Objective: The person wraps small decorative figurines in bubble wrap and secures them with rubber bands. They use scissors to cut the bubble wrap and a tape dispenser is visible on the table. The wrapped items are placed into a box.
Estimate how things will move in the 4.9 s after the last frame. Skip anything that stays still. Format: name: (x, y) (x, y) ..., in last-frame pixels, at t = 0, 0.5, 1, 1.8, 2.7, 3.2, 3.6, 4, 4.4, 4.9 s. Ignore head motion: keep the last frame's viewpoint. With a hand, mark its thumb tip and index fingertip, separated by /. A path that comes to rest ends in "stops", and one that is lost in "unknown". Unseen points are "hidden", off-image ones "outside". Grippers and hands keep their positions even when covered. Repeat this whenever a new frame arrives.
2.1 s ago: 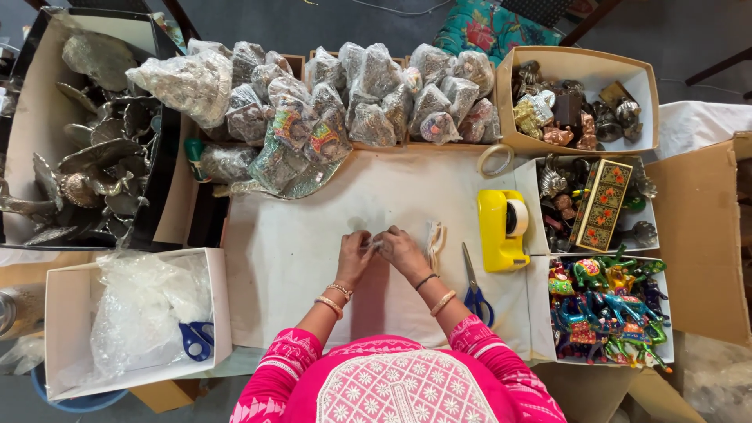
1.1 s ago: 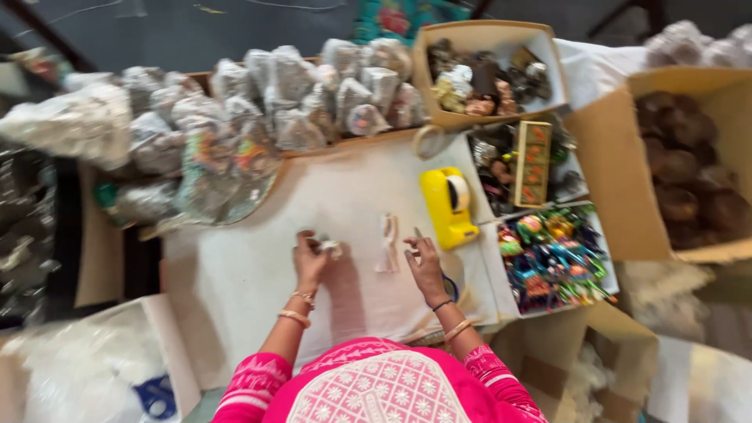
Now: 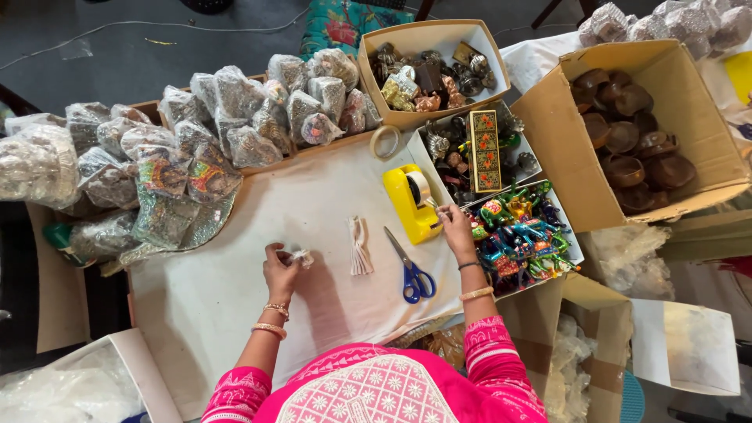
strip of clear tape: (432, 204) (440, 224) (441, 231) (440, 230) hidden hidden hidden hidden hidden hidden
left hand: (298, 256)/(282, 244) (297, 258)/(281, 246) (301, 255)/(285, 244) (301, 257)/(284, 247) (305, 257)/(290, 246) (306, 256)/(303, 250) (304, 262)/(297, 249) (307, 261)/(291, 247) stops
right hand: (440, 212)/(440, 209) (439, 228)/(444, 226) (439, 230)/(442, 229) (438, 230)/(440, 229) (307, 255)/(307, 250) (308, 254)/(307, 248) (307, 254)/(304, 246) (310, 259)/(303, 253) (312, 256)/(305, 250) (316, 257)/(305, 242)

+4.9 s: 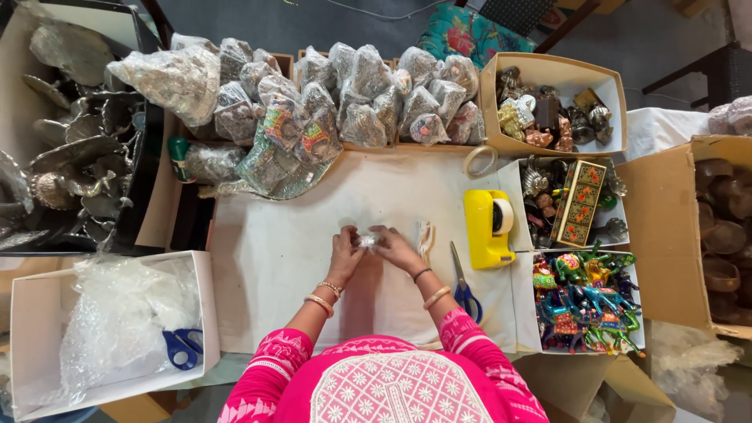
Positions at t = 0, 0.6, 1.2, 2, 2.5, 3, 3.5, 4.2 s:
left hand: (363, 248)/(355, 229) (349, 244)/(338, 222) (365, 242)/(364, 230) (369, 254)/(376, 248) (370, 256)/(376, 251) (374, 253)/(378, 246) (378, 253)/(376, 241) (380, 253)/(383, 245)

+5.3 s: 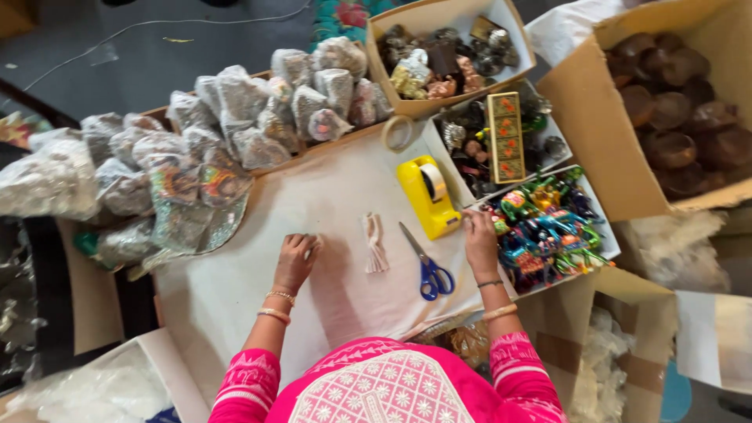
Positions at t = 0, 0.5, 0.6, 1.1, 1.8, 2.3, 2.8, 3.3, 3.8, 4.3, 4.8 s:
strip of clear tape: hidden (447, 204) (447, 203) (454, 208) (459, 222) (455, 225) (458, 225) (436, 245) hidden hidden hidden
right hand: (466, 219)/(465, 212) (451, 211)/(455, 209) (452, 212)/(454, 211) (461, 214)/(459, 212) (460, 223)/(463, 223) (455, 225)/(456, 226) (460, 225)/(460, 225) (430, 246)/(433, 245) (315, 237)/(315, 236) (315, 243)/(312, 239) (317, 246)/(312, 243)

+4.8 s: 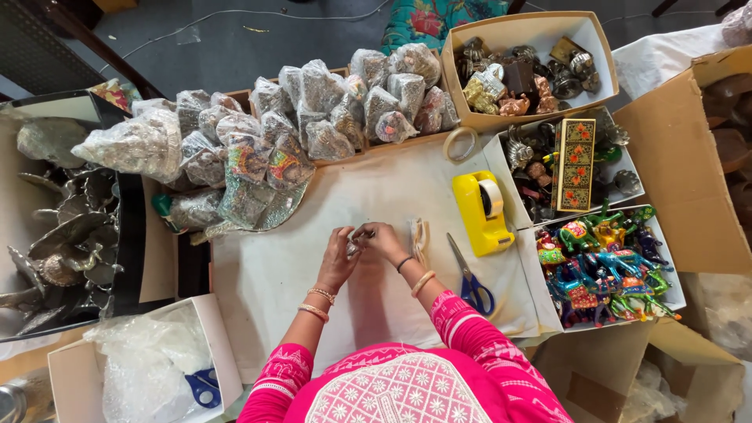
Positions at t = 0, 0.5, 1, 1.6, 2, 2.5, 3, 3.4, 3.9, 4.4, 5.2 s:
small bubble-wrapped figurine: (355, 242) (358, 240) (363, 239) (359, 239) (354, 237) (329, 226) (330, 182) (407, 151) (438, 98) (435, 97) hidden
left hand: (360, 249)/(352, 226) (360, 248)/(357, 232) (339, 226)/(347, 222) (359, 244)/(358, 231) (360, 244)/(354, 231) (341, 232)/(329, 221) (342, 188)/(325, 172) (415, 158)/(401, 140) (440, 112)/(444, 105) (433, 114)/(435, 108) (432, 200)/(437, 179)
right hand: (360, 240)/(356, 236) (363, 237)/(357, 234) (369, 241)/(363, 229) (377, 242)/(366, 231) (389, 231)/(379, 229) (393, 248)/(396, 234) (399, 247)/(402, 235) (404, 247)/(406, 235) stops

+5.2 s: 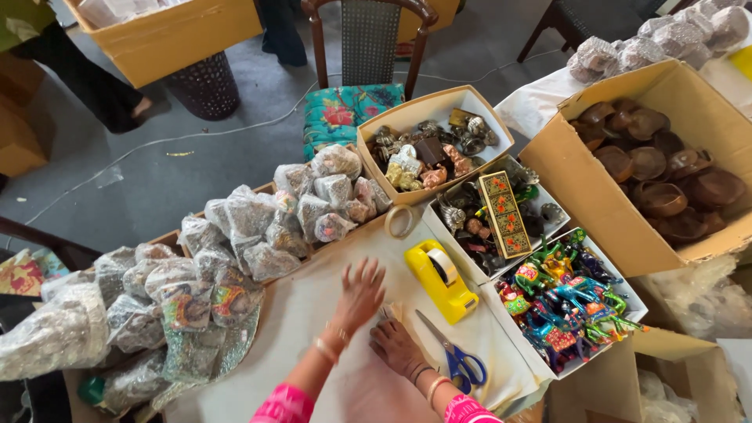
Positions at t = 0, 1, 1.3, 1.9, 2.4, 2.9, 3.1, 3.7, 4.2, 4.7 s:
left hand: (384, 289)/(382, 268) outside/(305, 405) outside/(309, 408) outside/(301, 405) outside/(293, 401) outside/(295, 402) outside/(291, 400) (327, 409)/(317, 382) outside outside
right hand: (373, 344)/(372, 333) (372, 351)/(370, 341) (375, 353)/(375, 341) (437, 355)/(435, 348) (545, 322)/(556, 308) (541, 314)/(549, 304) (557, 319)/(563, 309) (577, 370)/(596, 361) (461, 324)/(469, 319) (351, 376)/(344, 368)

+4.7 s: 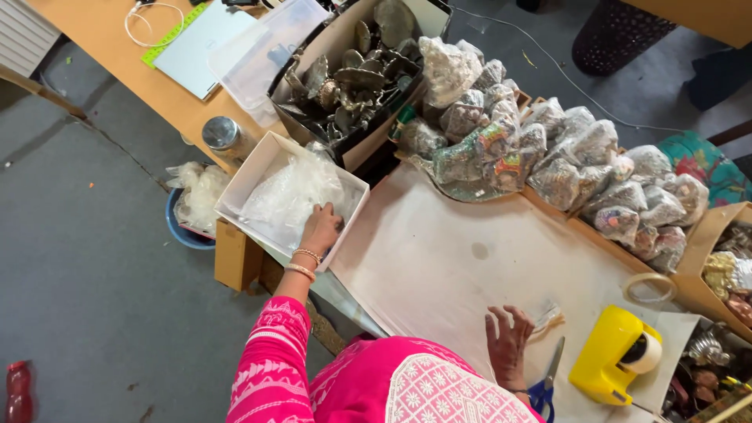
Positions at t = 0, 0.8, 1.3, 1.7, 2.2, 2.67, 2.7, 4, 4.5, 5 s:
clear plastic wrap sheet: (291, 194) (275, 204) (271, 208) (269, 230) stops
large translucent bubble wrap piece: hidden (321, 206) (321, 206) (340, 213) (358, 219) (371, 229) (372, 229) (395, 236) (410, 232) (337, 221)
small translucent bubble wrap piece: hidden hidden hidden hidden hidden hidden hidden hidden (456, 287) (483, 283)
left hand: (334, 223)/(339, 222) (232, 192)/(225, 187) (327, 220)/(305, 196) (322, 240)/(317, 238) (360, 274)/(349, 257) (358, 267)/(351, 251) (357, 267)/(352, 253) (358, 243)/(353, 215) (377, 218)/(377, 211) (307, 220)/(301, 215)
right hand: (486, 319)/(491, 310) (496, 311)/(499, 302) (474, 298)/(475, 288) (426, 263)/(426, 251) (381, 241)/(379, 238) (387, 247)/(380, 241) (388, 245)/(382, 241) (414, 241)/(411, 224) (466, 268)/(462, 253) (503, 280)/(503, 270)

